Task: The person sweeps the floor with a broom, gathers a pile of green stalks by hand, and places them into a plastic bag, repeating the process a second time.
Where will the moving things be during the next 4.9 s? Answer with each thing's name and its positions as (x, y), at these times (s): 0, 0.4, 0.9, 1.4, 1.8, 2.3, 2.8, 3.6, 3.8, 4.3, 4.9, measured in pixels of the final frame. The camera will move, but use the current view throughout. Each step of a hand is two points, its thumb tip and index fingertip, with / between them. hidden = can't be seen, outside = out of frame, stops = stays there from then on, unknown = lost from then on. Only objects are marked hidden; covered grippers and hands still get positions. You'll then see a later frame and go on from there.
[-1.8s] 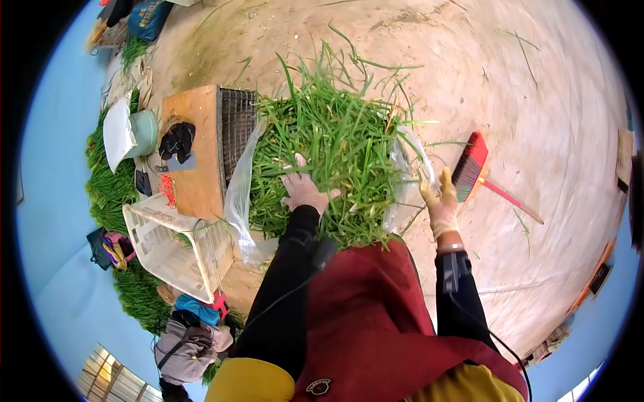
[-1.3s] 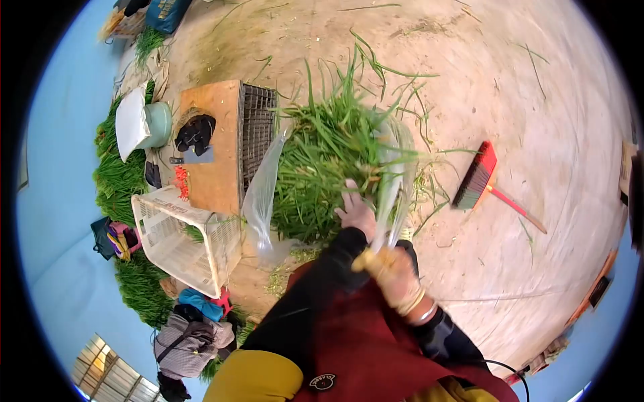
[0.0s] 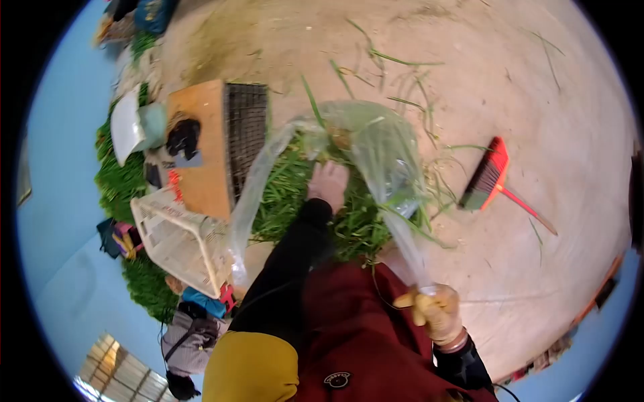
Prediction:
red broom: (500, 188) (500, 188) (500, 188) (500, 188) (500, 188) (500, 188) (501, 189) (508, 124) (484, 106) (439, 137) (500, 302)
clear plastic bag of green stalks: (337, 181) (337, 179) (320, 177) stops
left hand: (336, 183)/(343, 167) (336, 172)/(345, 154) (319, 287)/(317, 284) (341, 335)/(334, 322) (356, 378)/(352, 372) (466, 337)/(462, 329) (467, 298)/(460, 288) (431, 339)/(424, 331) (416, 352)/(412, 346) (416, 370)/(416, 364) (457, 376)/(453, 371)
right hand: (414, 304)/(401, 306) (415, 310)/(408, 296) (493, 297)/(489, 290) (500, 317)/(499, 311) (508, 318)/(504, 315) (532, 249)/(530, 244) (505, 194)/(506, 184) (540, 232)/(538, 221) (532, 211)/(528, 203) (527, 199)/(521, 185) (553, 321)/(550, 296)

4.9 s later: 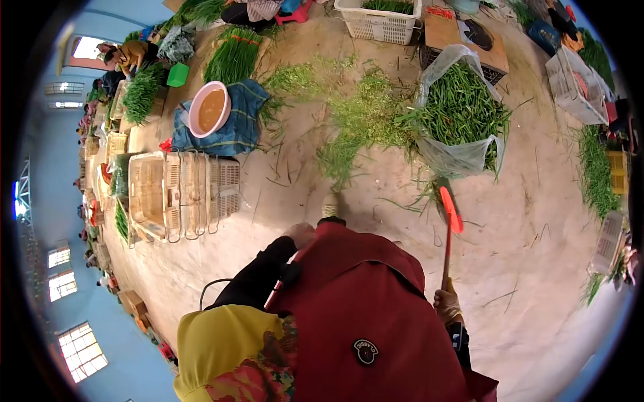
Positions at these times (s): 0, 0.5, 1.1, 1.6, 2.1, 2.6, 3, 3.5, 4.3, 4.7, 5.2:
red broom: (449, 223) (296, 143) (233, 178) (293, 95) (263, 73) (227, 65) (278, 75) (268, 32) (298, 27) (327, 39) (364, 24)
pile of green stalk scraps: (357, 116) (357, 116) (357, 116) (355, 112) (338, 94) (312, 83) (331, 91) (314, 67) (326, 59) (323, 55) (329, 67)
left hand: (312, 234)/(312, 230) (236, 208)/(238, 208) (244, 259)/(248, 262) (252, 246)/(255, 248) (227, 200)/(231, 201) (186, 177)/(190, 179) (186, 156)/(191, 159) (189, 133)/(193, 138) (195, 105)/(199, 110) (205, 80)/(209, 84) (201, 69)/(203, 73)
right hand: (437, 289)/(447, 276) (333, 222)/(342, 203) (281, 172)/(284, 173) (348, 102)/(339, 99) (320, 93)/(310, 81) (250, 68)/(251, 65) (308, 79)/(308, 76) (291, 45)/(295, 38) (333, 33)/(333, 32) (346, 52)/(357, 52) (364, 59)/(370, 66)

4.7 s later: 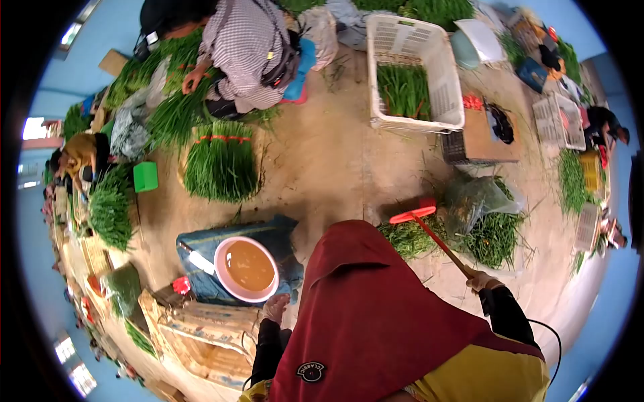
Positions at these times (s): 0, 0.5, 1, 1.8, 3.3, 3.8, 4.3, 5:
red broom: (422, 224) (432, 167) (413, 256) (437, 261) (438, 298) (455, 359) (436, 382) (470, 325)
pile of green stalk scraps: (413, 236) (407, 233) (395, 255) (395, 258) (404, 249) (410, 257) (410, 257) (416, 258)
left hand: (285, 295)/(287, 294) (261, 275)/(259, 273) (262, 254)/(263, 252) (274, 269)/(272, 265) (356, 203)/(354, 202) (379, 220)/(375, 217) (417, 315)/(418, 317) (413, 300)/(410, 301)
right hand: (467, 280)/(466, 263) (448, 233)/(450, 237) (408, 322)/(411, 314) (421, 319)/(423, 317) (416, 330)/(416, 328) (432, 366)/(433, 366) (428, 378)/(428, 378) (436, 366)/(440, 357)

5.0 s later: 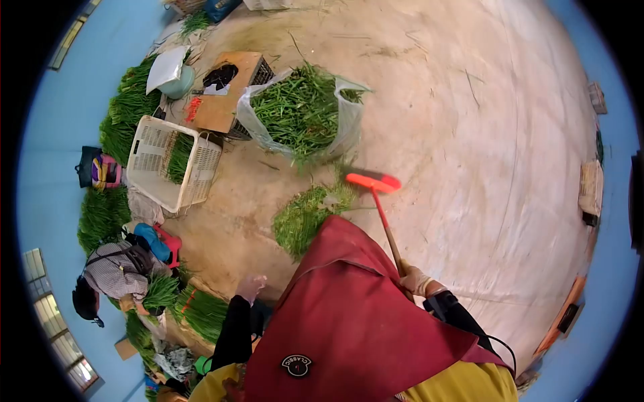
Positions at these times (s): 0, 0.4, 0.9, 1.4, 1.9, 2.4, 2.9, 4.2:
red broom: (376, 199) (402, 167) (446, 47) (442, 84) (472, 75) (473, 93) (413, 145) (410, 151)
left hand: (261, 278)/(264, 280) (263, 258)/(265, 260) (349, 218)/(351, 223) (369, 187)/(368, 193) (368, 160)/(367, 172) (382, 205)/(379, 213) (354, 294)/(353, 293) (308, 309)/(312, 310)
right hand: (399, 276)/(401, 258) (462, 232)/(459, 215) (472, 66)/(469, 64) (506, 93)/(499, 91) (515, 92)/(512, 89) (492, 104)/(492, 102) (468, 186)/(465, 182) (460, 209)/(448, 194)

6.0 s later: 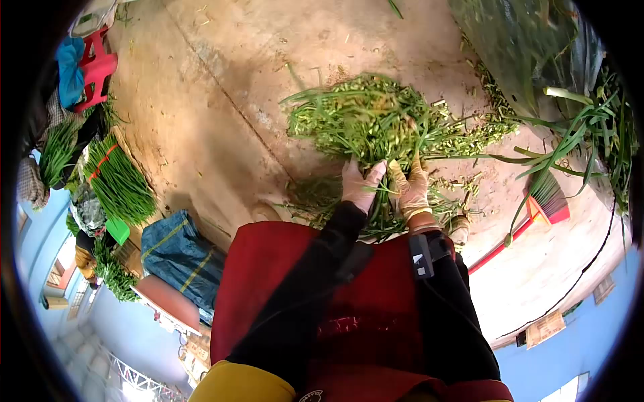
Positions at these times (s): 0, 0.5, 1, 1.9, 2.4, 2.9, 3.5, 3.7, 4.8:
pile of green stalk scraps: (367, 126) (409, 136) (409, 136) (377, 137) (370, 112) (373, 83) (614, 212) (614, 212) (369, 107)
bunch of green stalks: (384, 146) (430, 230) hidden hidden hidden hidden hidden hidden hidden
bunch of green stalks: hidden hidden hidden hidden (380, 146) (381, 124) hidden hidden hidden
left hand: (381, 163)/(363, 147) (422, 263)/(413, 238) unknown
right hand: (394, 161)/(413, 145) (448, 255)/(443, 242) unknown

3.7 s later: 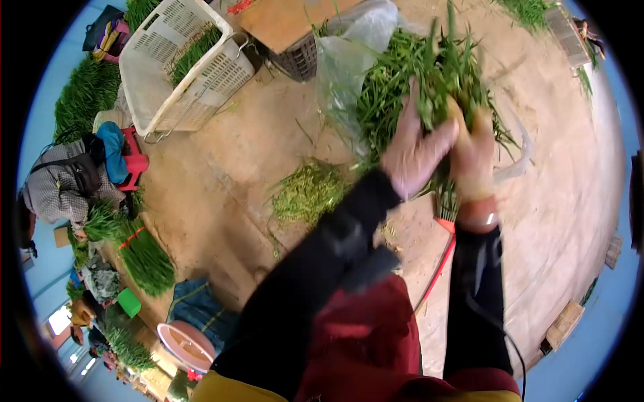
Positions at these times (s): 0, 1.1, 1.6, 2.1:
handful of green stalk cuttings: hidden (321, 183) (330, 203) (482, 105)
left hand: (441, 135)/(416, 98) (313, 178)/(300, 170) (327, 210)/(325, 200) (477, 112)/(453, 81)
right hand: (443, 112)/(453, 94) (340, 182)/(350, 177) (334, 209)/(333, 203) (496, 114)/(497, 105)

